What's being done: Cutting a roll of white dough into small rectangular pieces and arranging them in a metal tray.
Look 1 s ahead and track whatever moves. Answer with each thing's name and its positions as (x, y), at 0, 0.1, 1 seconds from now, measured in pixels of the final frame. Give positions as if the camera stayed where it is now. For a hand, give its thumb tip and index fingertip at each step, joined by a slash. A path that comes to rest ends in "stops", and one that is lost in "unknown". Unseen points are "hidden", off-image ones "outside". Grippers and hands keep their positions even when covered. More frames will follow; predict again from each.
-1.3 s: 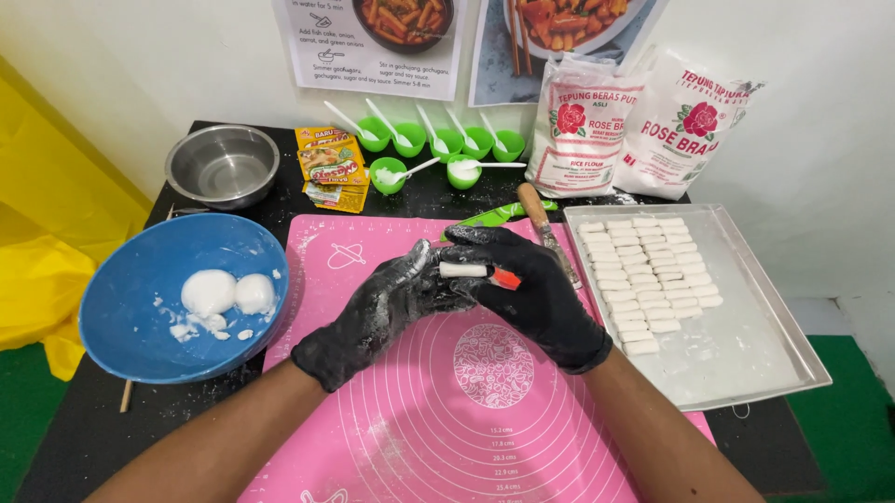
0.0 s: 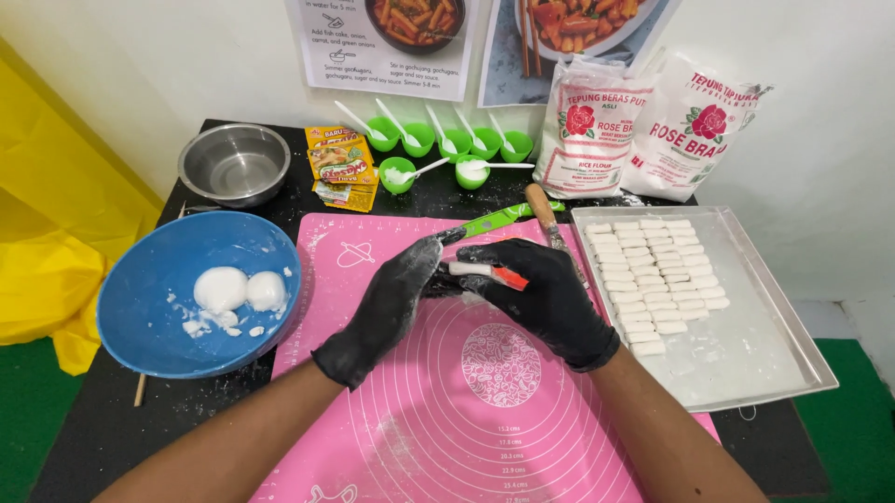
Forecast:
left hand: (427, 273)/(442, 248) (425, 272)/(439, 247) (430, 231)/(472, 225)

